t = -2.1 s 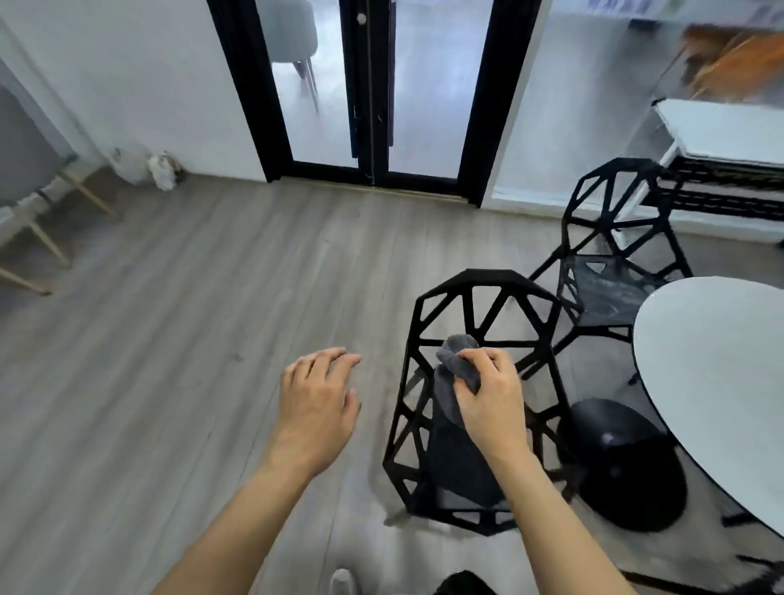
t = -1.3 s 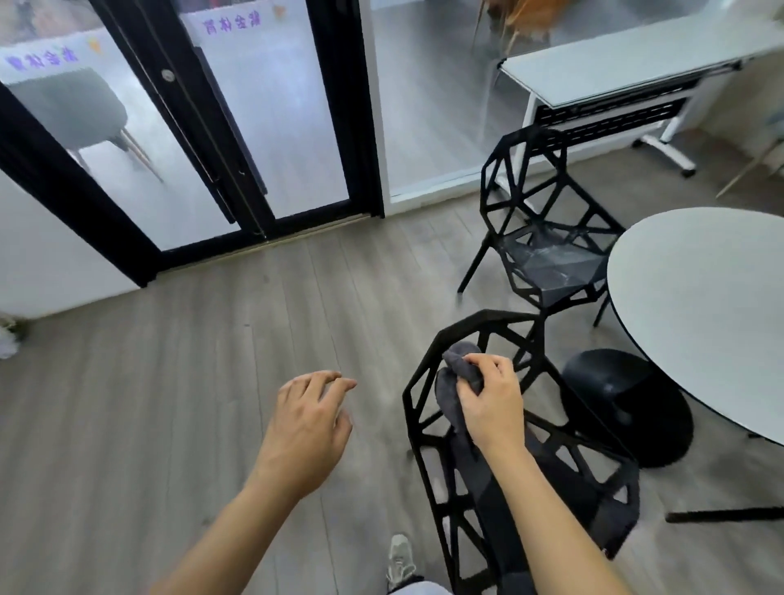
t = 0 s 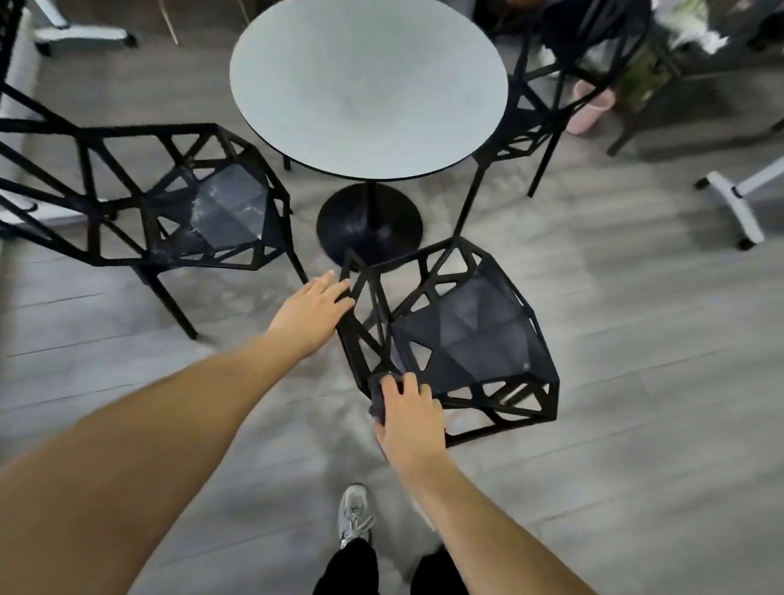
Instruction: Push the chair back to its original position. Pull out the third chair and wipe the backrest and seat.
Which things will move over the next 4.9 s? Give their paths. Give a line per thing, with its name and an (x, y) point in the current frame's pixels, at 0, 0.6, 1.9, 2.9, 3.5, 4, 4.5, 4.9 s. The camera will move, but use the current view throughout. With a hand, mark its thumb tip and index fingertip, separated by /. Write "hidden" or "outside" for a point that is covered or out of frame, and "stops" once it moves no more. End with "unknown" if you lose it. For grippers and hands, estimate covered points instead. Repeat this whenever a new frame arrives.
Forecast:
gray cleaning cloth: (380, 395) (413, 446) (658, 357) (690, 307) (561, 315) (381, 309) (161, 142) (51, 53)
black lattice chair: (441, 341) (438, 347) (472, 336) (486, 316) (498, 287) (498, 287) hidden hidden
left hand: (337, 314)/(356, 292) (335, 392)/(342, 362) (577, 425)/(562, 402) (645, 384)/(626, 378) (551, 437)/(523, 413) (311, 452)/(277, 427) (91, 251)/(69, 236) outside
right hand: (375, 415)/(386, 379) (424, 488)/(414, 449) (703, 404)/(672, 382) (707, 320)/(682, 303) (577, 328)/(557, 305) (391, 324)/(361, 297) (181, 157)/(137, 123) (58, 64)/(22, 36)

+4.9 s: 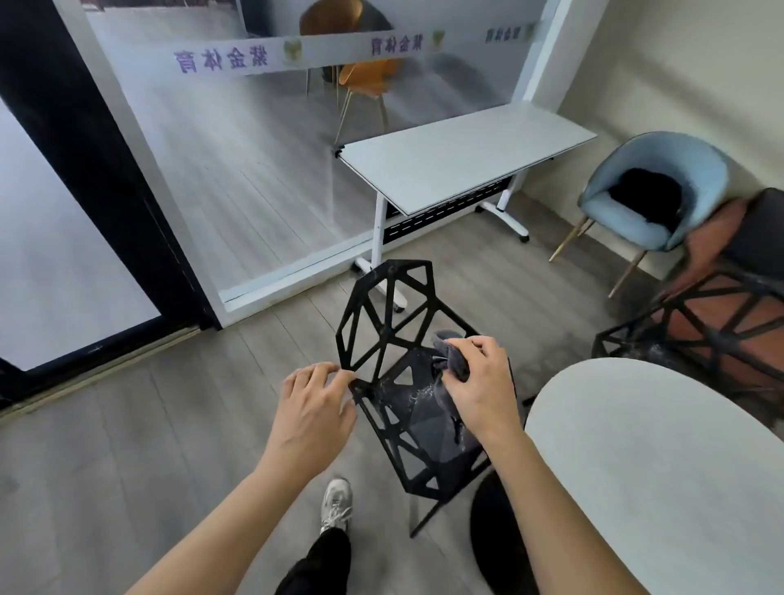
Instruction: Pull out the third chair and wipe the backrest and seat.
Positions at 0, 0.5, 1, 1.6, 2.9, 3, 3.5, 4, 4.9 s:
gray cleaning cloth: (451, 364) (438, 273) (419, 259) (456, 255) (528, 271) (512, 242) (474, 255) (497, 264) (519, 287)
black lattice chair: (416, 380) (416, 380) (412, 363) (427, 347) (445, 340) stops
left hand: (349, 402)/(349, 379) (355, 314)/(345, 291) (350, 323)/(339, 301) (379, 285)/(367, 261) (451, 243)/(451, 246) (450, 244)/(455, 246) (451, 242)/(446, 252) stops
right hand: (447, 371)/(448, 347) (437, 275)/(435, 261) (421, 263)/(414, 255) (457, 251)/(455, 247) (530, 265)/(542, 261) (514, 238)/(524, 234) (471, 252)/(477, 246) (499, 255)/(508, 256) (521, 280)/(531, 282)

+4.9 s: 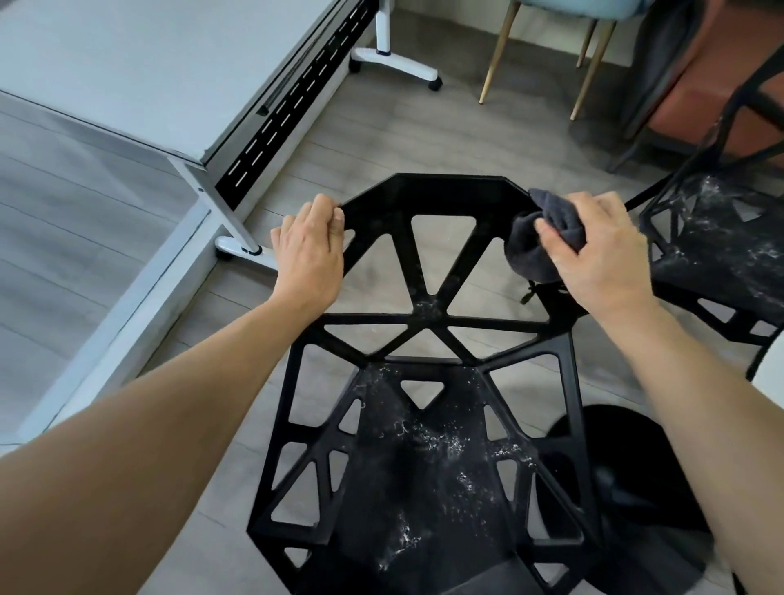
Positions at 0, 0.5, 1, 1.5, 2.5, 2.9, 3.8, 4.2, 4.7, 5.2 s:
gray cleaning cloth: (543, 238) (537, 238) (536, 228) (302, 250) (406, 183) (482, 214) (422, 270) (418, 302) (408, 263) (389, 237)
left hand: (331, 208)/(334, 228) (289, 263)/(308, 268) (294, 296)/(313, 303) (293, 294)/(310, 309) (295, 266)/(312, 278) (297, 268)/(313, 276) (297, 269)/(316, 280) (295, 266)/(315, 281) (295, 262)/(314, 277) (293, 259)/(313, 273)
right hand: (545, 222)/(564, 212) (545, 224)/(570, 209) (556, 221)/(586, 204) (294, 239)/(306, 212) (411, 166)/(435, 146) (474, 233)/(486, 200) (417, 293)/(411, 268) (419, 311)/(423, 283) (406, 257)/(433, 244) (390, 220)/(428, 204)

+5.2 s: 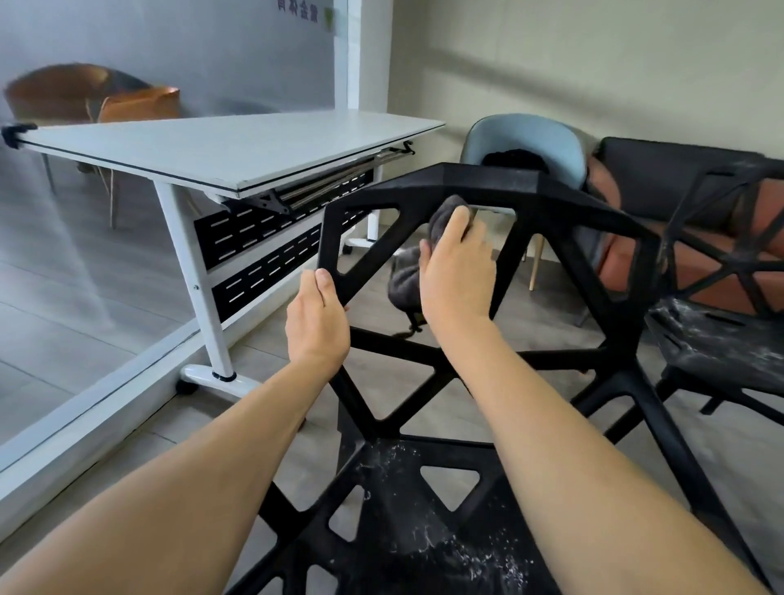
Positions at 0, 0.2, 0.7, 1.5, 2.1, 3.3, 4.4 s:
gray cleaning cloth: (423, 260) (439, 297) (500, 255) (465, 315) (312, 380) outside (379, 429)
left hand: (317, 270)/(334, 295) (316, 270)/(332, 297) (315, 270)/(333, 294) (272, 395)/(289, 395) (226, 436)/(281, 452) (268, 413)/(287, 418) (261, 423)/(283, 415)
right hand: (426, 237)/(466, 220) (437, 291)/(463, 277) (488, 248)/(549, 239) (453, 317)/(491, 287) (312, 407)/(309, 364) outside (369, 457)/(378, 433)

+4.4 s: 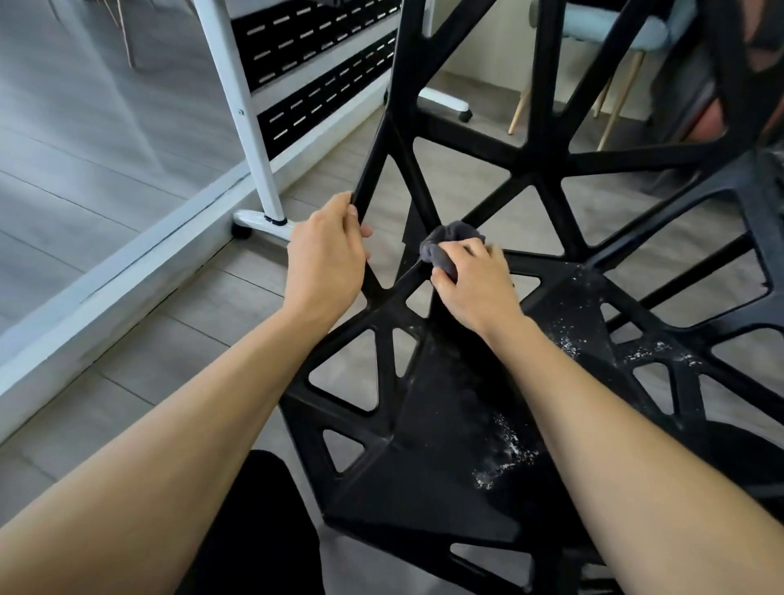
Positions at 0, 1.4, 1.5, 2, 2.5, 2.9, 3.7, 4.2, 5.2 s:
gray cleaning cloth: (447, 245) (504, 254) (469, 244) (538, 263) (537, 287) (446, 290) (398, 322) (428, 268) (390, 309)
left hand: (344, 207)/(363, 207) (387, 288)/(374, 294) (385, 284)/(374, 292) (370, 271)/(361, 280) (375, 268)/(368, 277) (374, 270)/(373, 272) (369, 249)/(367, 265) (359, 239)/(345, 231) (366, 243)/(363, 240)
right hand: (437, 269)/(444, 252) (477, 260)/(490, 256) (437, 254)/(443, 254) (539, 258)/(553, 263) (522, 291)/(533, 279) (429, 295)/(443, 271) (384, 330)/(394, 304) (416, 275)/(428, 248) (381, 311)/(388, 301)

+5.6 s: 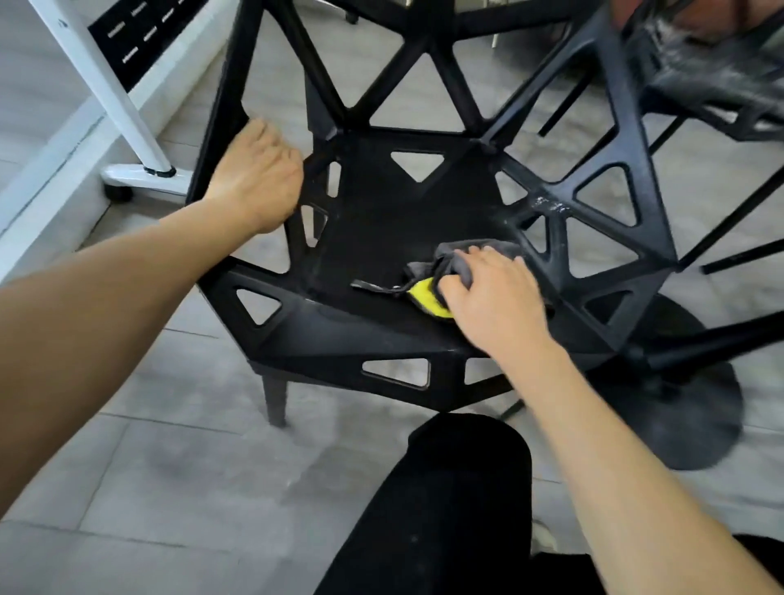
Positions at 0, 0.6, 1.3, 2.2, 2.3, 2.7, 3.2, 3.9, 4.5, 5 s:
gray cleaning cloth: (452, 272) (406, 244) (332, 310) (481, 251) (470, 231) (458, 160) (460, 155) (459, 100) (388, 140) (350, 135)
left hand: (287, 172)/(276, 167) (286, 173)/(274, 170) (283, 177)/(273, 171) (422, 227)/(418, 193) (421, 226)/(418, 193) (422, 220)/(417, 197) (423, 218)/(419, 195) (408, 212)/(382, 182) (411, 211)/(389, 191) (412, 211)/(393, 181)
right hand: (454, 275)/(460, 258) (404, 243)/(412, 234) (322, 327)/(333, 287) (476, 246)/(485, 225) (468, 226)/(478, 202) (451, 158)/(470, 146) (454, 157)/(469, 143) (458, 124)/(460, 94) (392, 157)/(377, 136) (351, 137)/(339, 133)

